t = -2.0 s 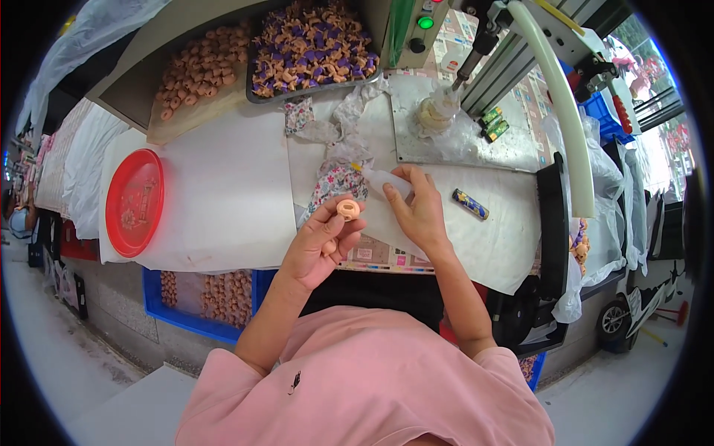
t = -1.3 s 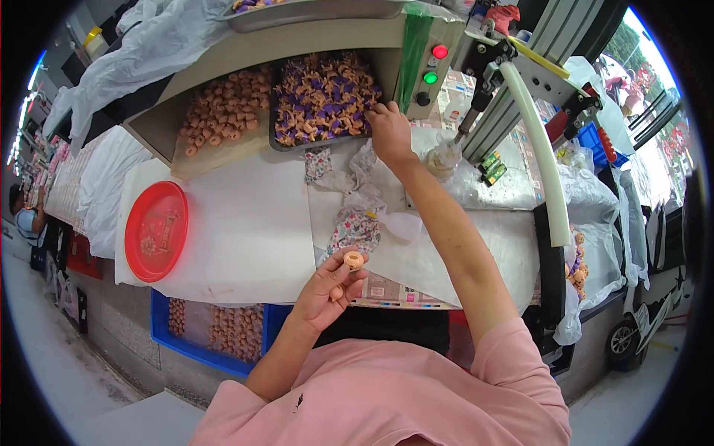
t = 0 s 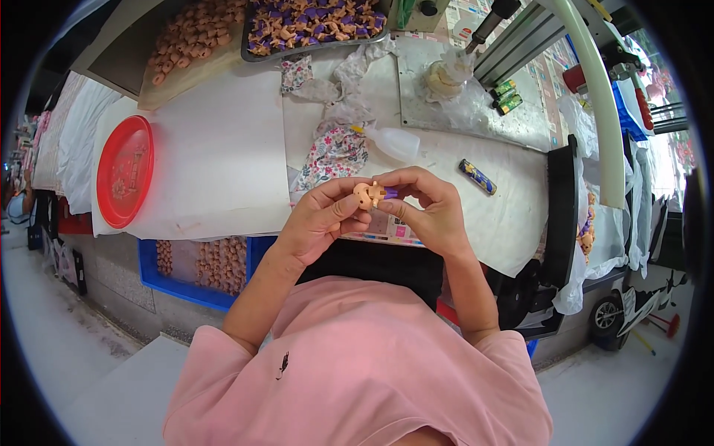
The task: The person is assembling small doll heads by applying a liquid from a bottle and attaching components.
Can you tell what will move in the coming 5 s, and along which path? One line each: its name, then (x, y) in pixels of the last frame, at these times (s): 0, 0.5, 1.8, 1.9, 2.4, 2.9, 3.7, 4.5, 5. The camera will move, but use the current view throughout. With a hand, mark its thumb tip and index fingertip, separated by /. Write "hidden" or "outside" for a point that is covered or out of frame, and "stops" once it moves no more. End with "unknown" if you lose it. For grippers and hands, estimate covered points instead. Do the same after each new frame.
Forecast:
peach doll head: (364, 196) (367, 212) (400, 203) (377, 194) (370, 151) (411, 141) (448, 175) (487, 199) (476, 188)
purple and peach doll body: (383, 194) (384, 215) (406, 184) (382, 176) (360, 135) (404, 124) (447, 157) (488, 183) (477, 172)
assembled purple and peach doll: hidden hidden (491, 76) (491, 76) (509, 91) (619, 229) hidden hidden hidden
peach doll head: (334, 226) hidden hidden hidden (340, 194) (379, 182) (423, 212) (465, 235) (454, 223)
left hand: (352, 195)/(366, 181) (363, 208)/(370, 202) (392, 202)/(403, 194) (373, 198)/(385, 186) (362, 158)/(372, 133) (400, 144)/(412, 126) (442, 176)/(449, 159) (484, 201)/(490, 184) (473, 190)/(476, 175)
right hand: (384, 206)/(382, 182) (396, 222)/(384, 206) unknown

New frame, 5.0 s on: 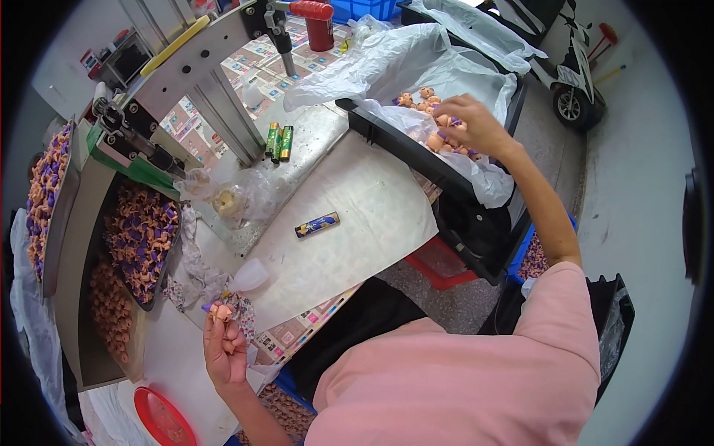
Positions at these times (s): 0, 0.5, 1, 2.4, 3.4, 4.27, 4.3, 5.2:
peach doll head: (222, 312) (222, 317) (226, 315) (228, 323) (225, 320) (193, 349) (193, 348) (267, 329)
purple and peach doll body: (210, 308) (209, 314) (213, 311) (215, 320) (209, 315) (177, 346) (177, 345) (254, 326)
left hand: (216, 321)/(216, 304) (214, 325)/(215, 307) (219, 323)/(219, 305) (221, 332)/(220, 313) (218, 331)/(215, 311) (186, 357)/(183, 340) (187, 357)/(184, 340) (263, 339)/(263, 318)
right hand: (448, 125)/(444, 111) (467, 114)/(470, 108) (435, 153)/(432, 144) (450, 142)/(448, 140) (451, 135)/(429, 121) (431, 219)/(409, 174) (429, 227)/(406, 183) (415, 224)/(410, 206)

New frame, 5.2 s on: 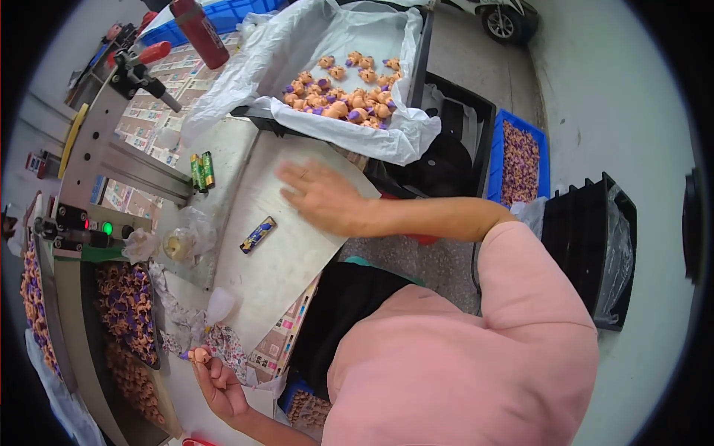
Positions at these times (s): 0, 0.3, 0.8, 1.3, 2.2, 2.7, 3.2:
peach doll head: (200, 356) (182, 335) (126, 271) (131, 262) hidden hidden hidden
purple and peach doll body: (187, 356) (170, 335) (118, 275) (127, 270) hidden hidden hidden
white press lever: (28, 206) (28, 206) (28, 206) (28, 206) hidden (81, 281) (91, 278)
left hand: (198, 365)/(193, 347) (180, 346)/(175, 328) (124, 277)/(124, 273) (133, 265)/(127, 265) (127, 274)/(119, 277) (145, 250)/(143, 248) (171, 278)/(164, 276)
right hand: (302, 206)/(288, 190) (259, 280)/(247, 270) (218, 342)/(208, 339) (193, 349)/(188, 346) unknown

